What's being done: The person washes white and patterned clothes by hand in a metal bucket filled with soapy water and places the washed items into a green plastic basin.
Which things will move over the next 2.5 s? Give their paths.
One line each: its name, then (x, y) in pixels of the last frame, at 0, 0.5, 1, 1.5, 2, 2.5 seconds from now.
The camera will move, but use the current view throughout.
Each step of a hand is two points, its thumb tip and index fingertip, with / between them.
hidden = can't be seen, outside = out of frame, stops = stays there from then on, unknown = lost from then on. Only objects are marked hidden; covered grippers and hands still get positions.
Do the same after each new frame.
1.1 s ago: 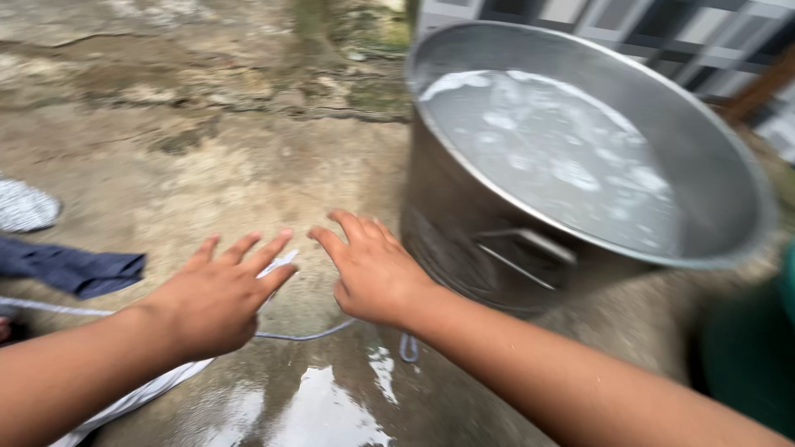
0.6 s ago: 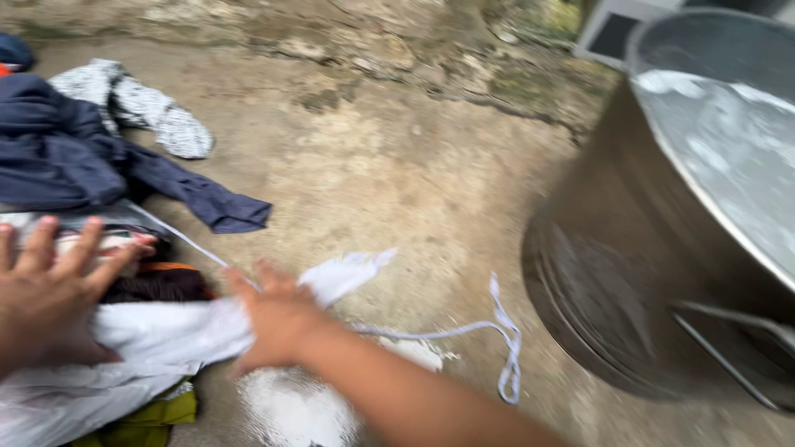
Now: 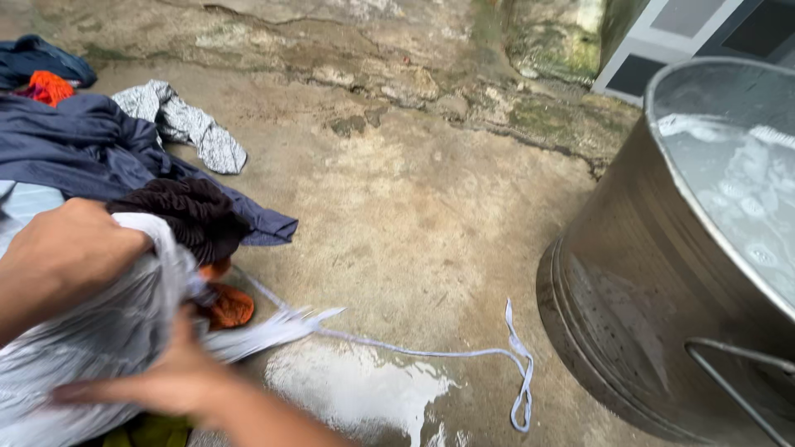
bundle of white, orange and dark brown clothes: (137, 298) (167, 279) (216, 245) (474, 256) (420, 298) (395, 286)
left hand: (131, 251)/(121, 253) (168, 252)/(140, 247) (215, 167)/(176, 182) (571, 78)/(518, 92) (440, 238)/(418, 206) (174, 271)/(152, 237)
right hand: (66, 398)/(184, 291) (73, 295)/(86, 271) (136, 311)/(154, 279) (485, 260)/(469, 227) (440, 272)/(470, 264) (293, 311)/(298, 219)

